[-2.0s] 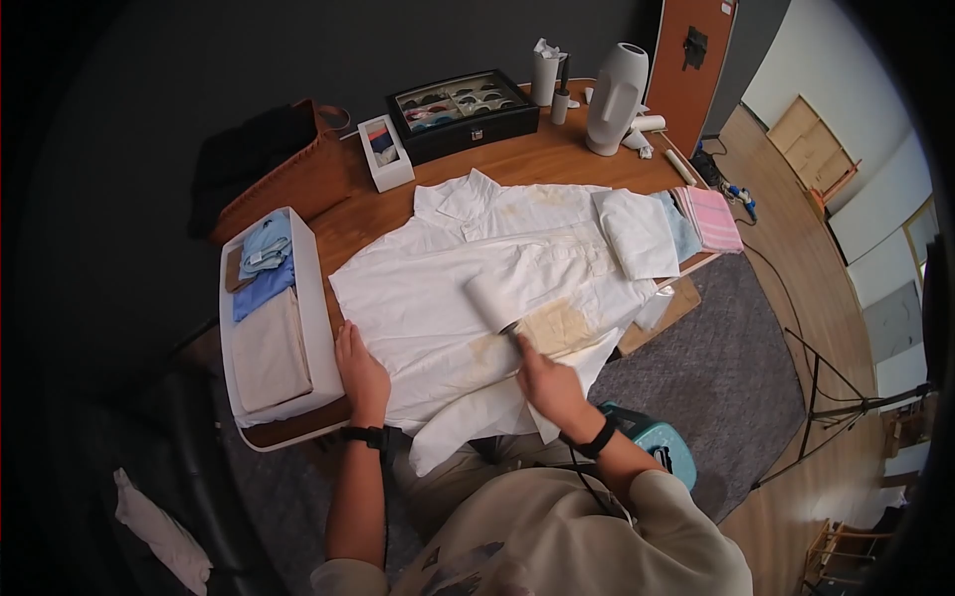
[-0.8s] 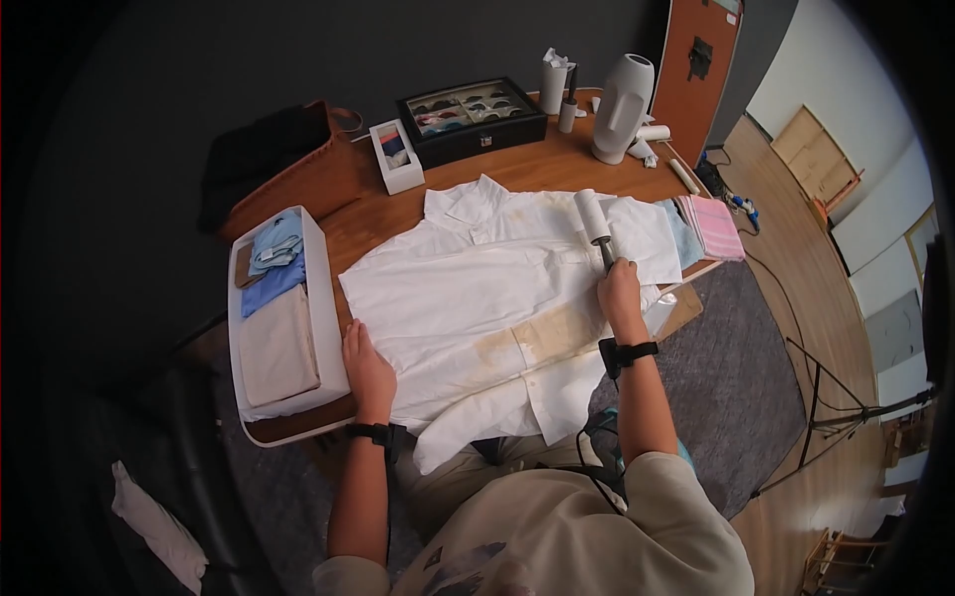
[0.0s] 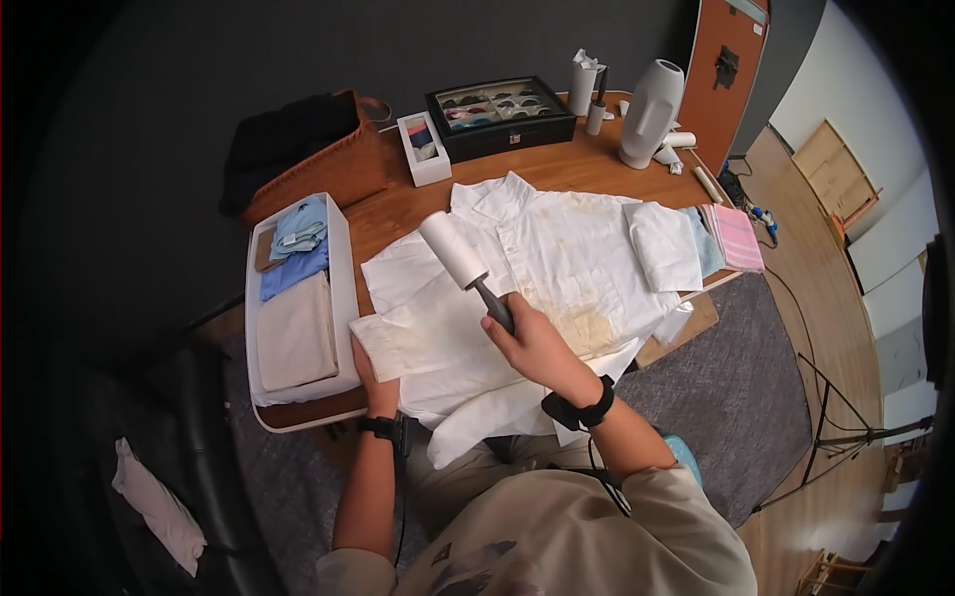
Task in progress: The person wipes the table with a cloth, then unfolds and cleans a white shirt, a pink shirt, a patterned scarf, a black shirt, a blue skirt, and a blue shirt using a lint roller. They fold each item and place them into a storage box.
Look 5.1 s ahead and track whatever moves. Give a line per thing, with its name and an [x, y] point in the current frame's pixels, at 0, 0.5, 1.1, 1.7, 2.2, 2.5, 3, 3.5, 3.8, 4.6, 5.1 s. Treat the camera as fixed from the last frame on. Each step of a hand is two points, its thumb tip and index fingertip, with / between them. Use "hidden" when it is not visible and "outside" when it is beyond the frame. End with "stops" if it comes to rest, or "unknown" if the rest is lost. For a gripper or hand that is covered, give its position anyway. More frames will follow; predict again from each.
white lint roller with gray handle: [463, 262] [426, 333] [475, 288] [418, 337] [399, 355] [413, 344] [450, 322] [526, 286] [436, 364] [510, 314] [538, 298]
left hand: [385, 338]/[375, 324] [364, 335]/[376, 329] [360, 334]/[371, 321] [362, 337]/[380, 330] [359, 336]/[382, 330] [365, 332]/[382, 328] [369, 339]/[383, 336] stops
right hand: [484, 322]/[500, 319] [468, 377]/[461, 346] [508, 336]/[507, 306] [453, 385]/[455, 353] [425, 405]/[426, 370] [439, 394]/[440, 361] [474, 372]/[479, 344] [530, 343]/[541, 324] [472, 412]/[474, 383] [530, 365]/[540, 345] [553, 348]/[563, 326]

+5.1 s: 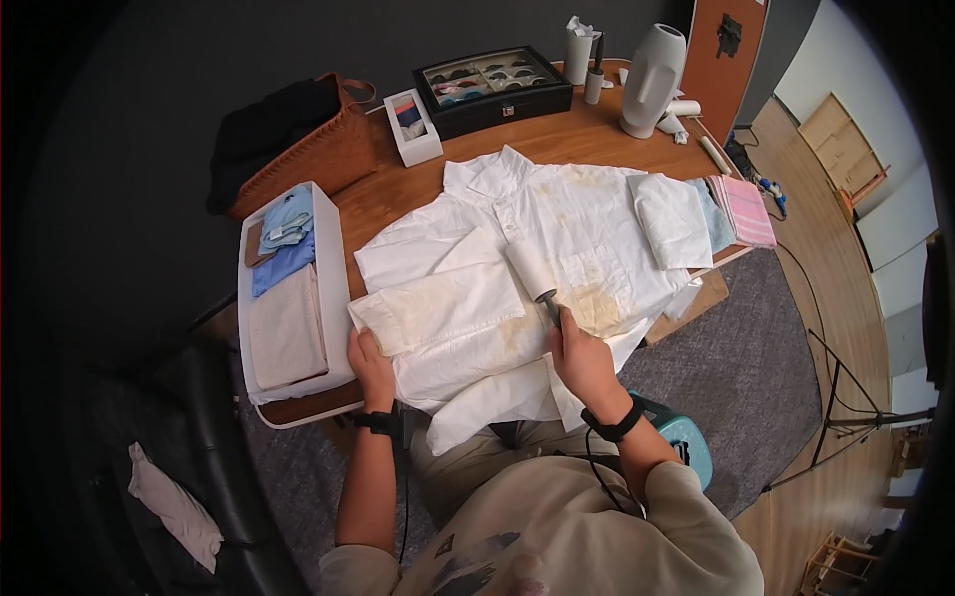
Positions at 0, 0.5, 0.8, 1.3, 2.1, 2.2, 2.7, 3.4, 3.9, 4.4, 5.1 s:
white lint roller with gray handle: [537, 280] [625, 249] [634, 240] [523, 270] [550, 251] [564, 251] [542, 263] [411, 290] [393, 297] [489, 225] [401, 260]
left hand: [364, 329]/[376, 322] [364, 329]/[376, 323] [364, 329]/[376, 324] [399, 331]/[390, 302] [500, 321]/[501, 295] [518, 318]/[514, 294] [436, 314]/[434, 281] [405, 396]/[397, 370] [421, 368]/[401, 340] stops
right hand: [555, 333]/[564, 309] [628, 294]/[639, 282] [633, 289]/[641, 284] [542, 320]/[551, 303] [565, 308]/[567, 296] [576, 308]/[579, 296] [561, 316]/[565, 304] [442, 337]/[449, 315] [429, 354]/[415, 310] [503, 279]/[506, 241] [433, 311]/[421, 272]

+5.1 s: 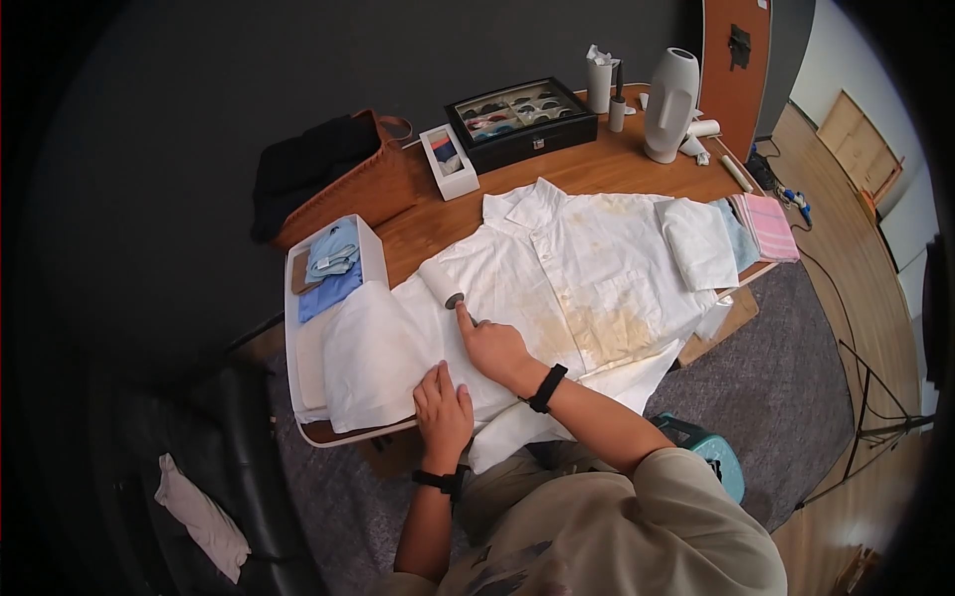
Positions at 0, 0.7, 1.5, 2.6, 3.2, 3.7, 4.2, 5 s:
white lint roller with gray handle: [445, 289] [498, 248] [477, 310] [490, 331] [505, 323] [498, 351] [581, 286] [502, 362]
left hand: [463, 390]/[443, 364] [462, 390]/[443, 364] [463, 390]/[444, 364] [462, 390]/[444, 364] [462, 389]/[444, 363] [461, 389]/[443, 363] [462, 389]/[443, 364] [444, 401]/[433, 369]
right hand: [476, 338]/[464, 301] [521, 296]/[518, 259] [510, 361]/[500, 325] [527, 382]/[516, 346] [541, 382]/[536, 343] [530, 406]/[524, 367] [592, 341]/[599, 306] [533, 418]/[529, 377]

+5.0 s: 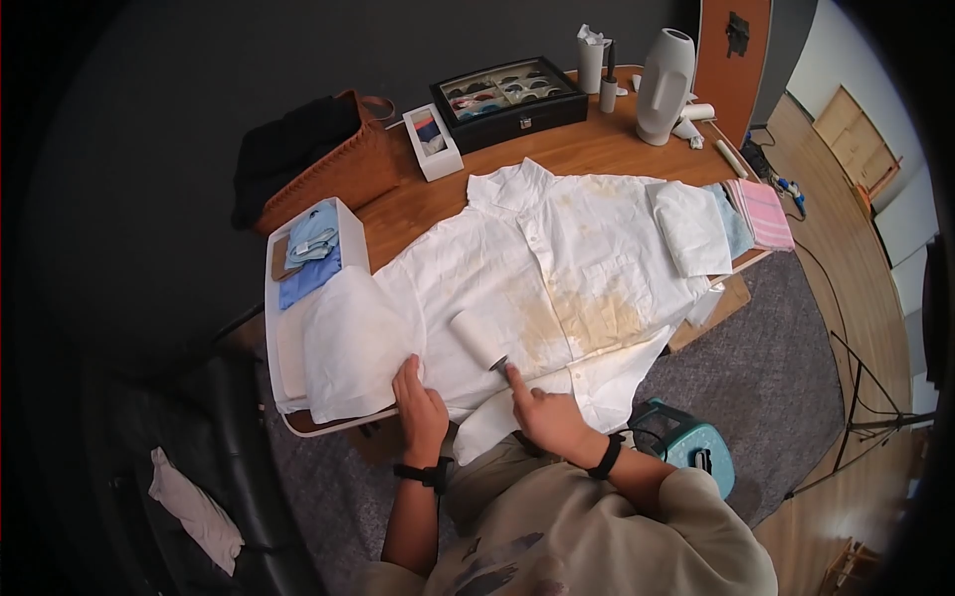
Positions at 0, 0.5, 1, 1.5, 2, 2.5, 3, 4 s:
white lint roller with gray handle: [485, 349] [603, 284] [648, 273] [669, 269] [588, 290] [498, 334] [512, 320] [538, 301]
right hand: [518, 407]/[513, 365] [611, 338]/[622, 303] [650, 324]/[662, 295] [671, 317]/[682, 291] [601, 350]/[609, 310] [526, 390]/[524, 350] [535, 379]/[534, 337] [561, 366]/[566, 326]

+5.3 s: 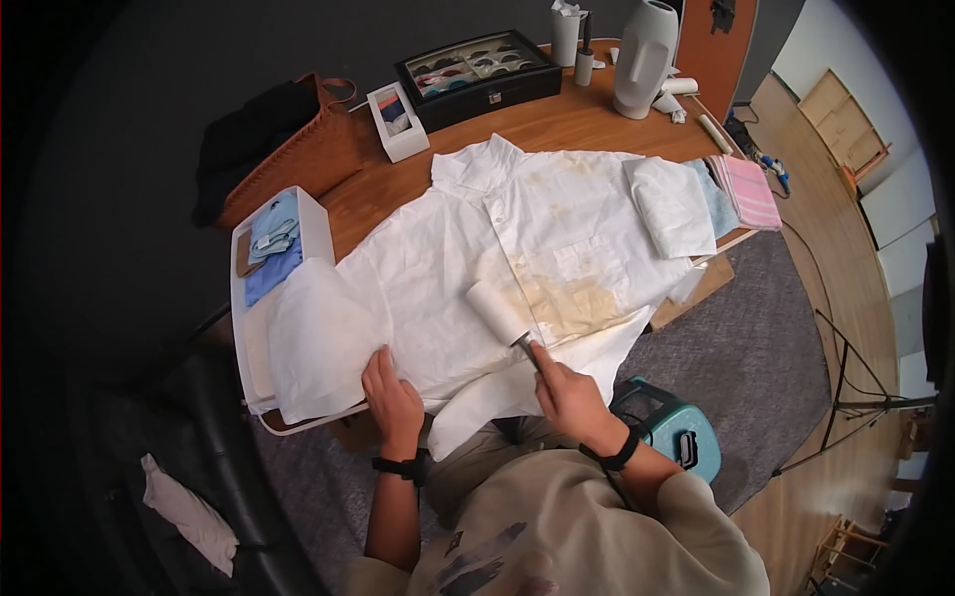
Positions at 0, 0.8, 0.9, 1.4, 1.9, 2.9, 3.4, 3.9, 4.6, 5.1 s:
white lint roller with gray handle: [506, 323] [604, 274] [613, 269] [590, 117] [598, 99] [594, 109] stops
stained white button-up shirt: [507, 270] [510, 271] [511, 270] [498, 274] [498, 274] [498, 269] [504, 270] [486, 275] [503, 274] [487, 282]
right hand: [537, 385]/[536, 339] [613, 329]/[624, 295] [623, 326]/[632, 292] [617, 126]/[629, 118] [598, 60]/[611, 63] [661, 216]/[685, 188] [690, 227]/[702, 231] [644, 244]/[639, 234] [676, 220]/[696, 204] [633, 198]/[639, 204]

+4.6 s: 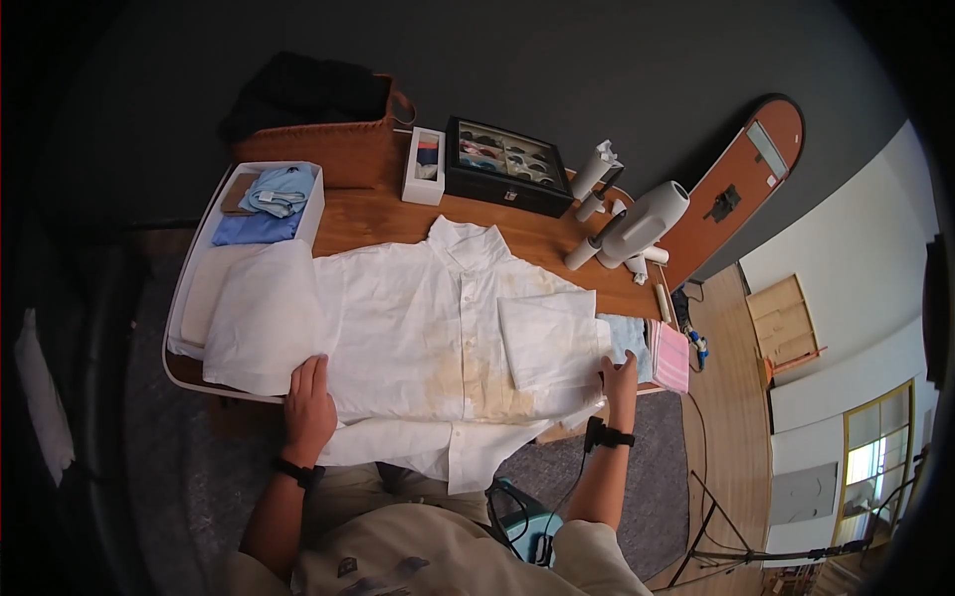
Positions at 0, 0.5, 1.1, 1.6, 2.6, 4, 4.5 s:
left hand: [319, 391]/[323, 358] [320, 391]/[322, 358] [320, 391]/[322, 357] [319, 391]/[321, 358] [322, 390]/[324, 363] [282, 336]/[284, 306] [435, 442]/[442, 434]
right hand: [604, 359]/[625, 353] [585, 331]/[586, 337] [564, 332]/[557, 330] [422, 359]/[422, 351] [581, 304]/[576, 289] [444, 371]/[452, 334] [451, 377]/[460, 340]

